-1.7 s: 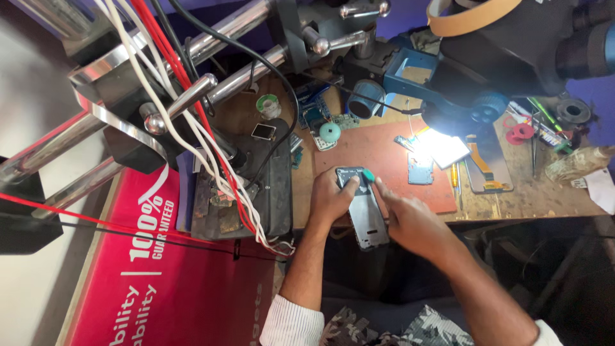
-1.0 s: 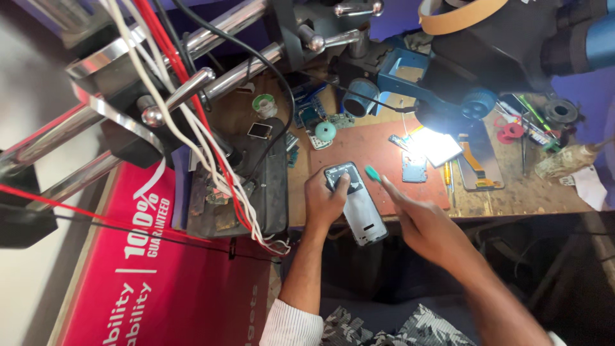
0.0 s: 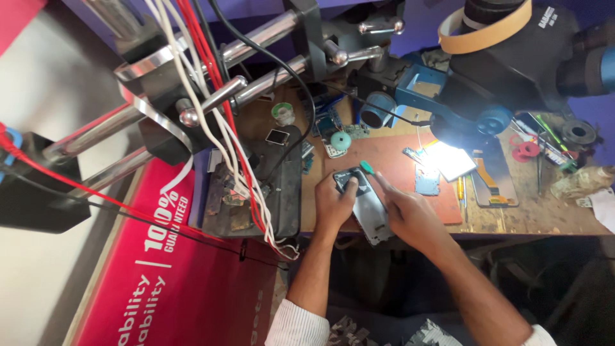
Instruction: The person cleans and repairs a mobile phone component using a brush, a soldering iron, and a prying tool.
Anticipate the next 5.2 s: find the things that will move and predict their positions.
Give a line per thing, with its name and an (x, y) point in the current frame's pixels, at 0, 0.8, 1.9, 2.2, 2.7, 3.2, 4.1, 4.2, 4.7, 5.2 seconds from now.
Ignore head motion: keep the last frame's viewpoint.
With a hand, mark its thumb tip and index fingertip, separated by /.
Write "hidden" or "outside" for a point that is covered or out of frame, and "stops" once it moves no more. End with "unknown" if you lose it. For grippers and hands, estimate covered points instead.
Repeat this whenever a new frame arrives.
silver and black phone frame: (365, 206) (367, 206) (367, 208) (367, 206) (365, 205) (368, 204) (363, 207) (353, 200) (348, 190) (365, 211)
green toothbrush: (373, 175) (401, 224) (423, 264) (379, 176) (351, 178) (353, 178) (419, 261) (427, 240) (381, 264) (372, 180)
left hand: (353, 178)/(352, 176) (354, 176)/(350, 178) (354, 177)/(353, 174) (354, 177)/(351, 176) (354, 179)/(350, 180) (356, 178)/(353, 176) (352, 178)/(351, 176) (342, 177)/(342, 175) (329, 174)/(325, 166) (360, 183)/(357, 183)
right hand: (391, 206)/(379, 172) (433, 259)/(404, 217) (454, 308)/(421, 258) (397, 205)/(382, 172) (378, 205)/(357, 177) (376, 205)/(354, 175) (448, 297)/(417, 256) (443, 284)/(428, 239) (417, 277)/(396, 233) (386, 204)/(374, 172)

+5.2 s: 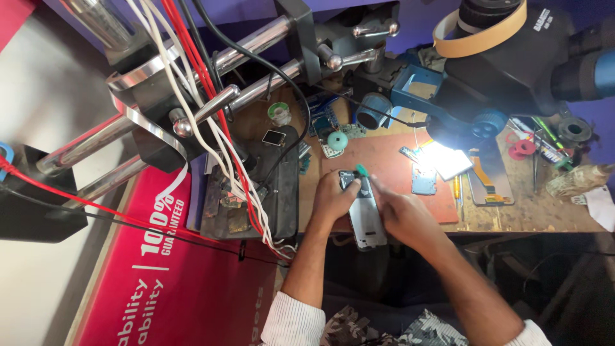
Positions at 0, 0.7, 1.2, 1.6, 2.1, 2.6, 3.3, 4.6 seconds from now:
green toothbrush: (369, 179) (419, 257) (383, 205) (426, 257) (373, 192) (386, 199) (371, 179) (367, 182)
right hand: (384, 203)/(371, 171) (441, 300)/(424, 259) (407, 235)/(386, 194) (454, 301)/(436, 251) (392, 217)/(375, 184) (404, 231)/(393, 197) (387, 201)/(373, 178) (384, 207)/(369, 177)

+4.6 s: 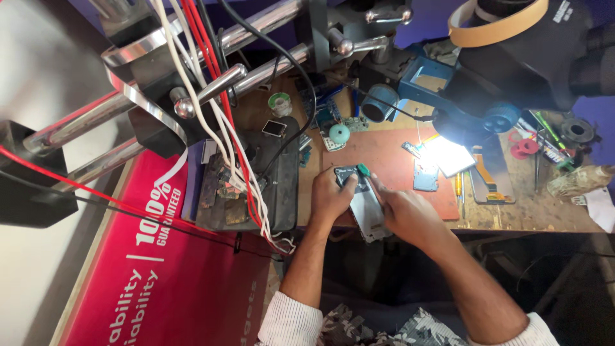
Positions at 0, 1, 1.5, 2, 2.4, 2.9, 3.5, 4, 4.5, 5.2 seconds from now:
silver and black phone frame: (364, 204) (348, 188) (352, 189) (351, 191) (351, 191) (351, 188) (340, 182) (375, 210) (369, 203) (372, 207)
green toothbrush: (370, 179) (400, 227) (390, 244) (407, 208) (406, 209) (407, 198) (409, 235) (388, 195) (373, 181) (387, 185)
left hand: (354, 173)/(352, 171) (329, 173)/(321, 163) (334, 174)/(328, 164) (334, 176)/(327, 166) (333, 176)/(326, 167) (334, 176)/(325, 167) (318, 195)/(298, 186) (382, 230)/(363, 208) (380, 222)/(360, 198) (378, 223)/(359, 200)
right hand: (387, 204)/(372, 174) (421, 256)/(407, 215) (411, 268)/(397, 226) (415, 245)/(410, 205) (418, 249)/(413, 208) (415, 241)/(412, 201) (427, 270)/(419, 224) (400, 224)/(392, 187) (395, 212)/(381, 173) (403, 215)/(389, 177)

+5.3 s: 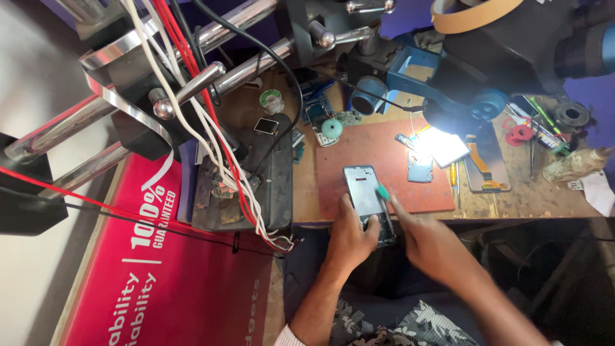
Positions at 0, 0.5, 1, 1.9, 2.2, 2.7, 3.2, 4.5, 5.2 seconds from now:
silver and black phone frame: (368, 204) (348, 169) (348, 168) (353, 176) (358, 180) stops
green toothbrush: (389, 200) (405, 206) (393, 206) (391, 209) (375, 165) (374, 160) (375, 161) (373, 154) (368, 156)
left hand: (373, 217)/(354, 195) (360, 189)/(335, 170) (359, 182)/(333, 165) (361, 184)/(344, 163) (362, 192)/(352, 174) stops
right hand: (411, 233)/(394, 192) (423, 239)/(411, 198) (409, 243)/(397, 201) (410, 242)/(394, 200) (388, 191)/(378, 158) (378, 185)/(376, 157) (382, 185)/(380, 154) (379, 184)/(371, 147) (377, 183)/(367, 160)

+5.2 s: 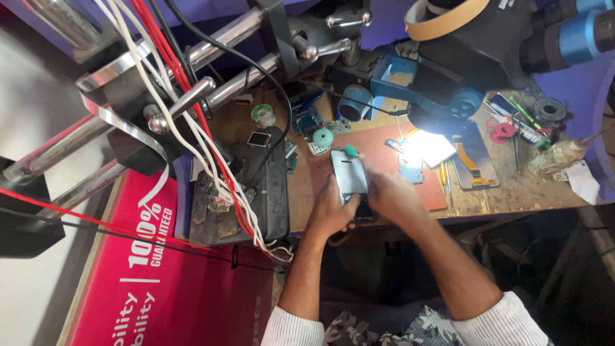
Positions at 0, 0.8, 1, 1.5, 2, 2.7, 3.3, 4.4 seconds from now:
green toothbrush: (358, 160) (380, 205) (382, 207) (388, 224) (374, 238) (390, 214) (361, 164) (383, 226)
right hand: (369, 185)/(358, 164) (404, 234)/(386, 196) (403, 239)/(385, 195) (412, 262)/(389, 219) (398, 262)/(387, 226) (406, 248)/(394, 209) (379, 193)/(365, 158) (399, 258)/(392, 224)

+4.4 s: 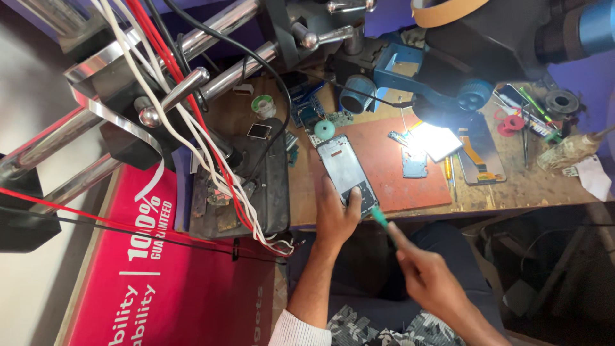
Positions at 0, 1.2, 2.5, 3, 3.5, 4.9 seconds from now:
green toothbrush: (385, 224) (386, 219) (378, 199) (355, 150) (374, 188) (363, 155)
right hand: (401, 257)/(394, 222) (402, 254)/(393, 216) (397, 228)/(382, 190) (372, 178)/(359, 143) (398, 216)/(378, 176) (379, 189)/(368, 149)

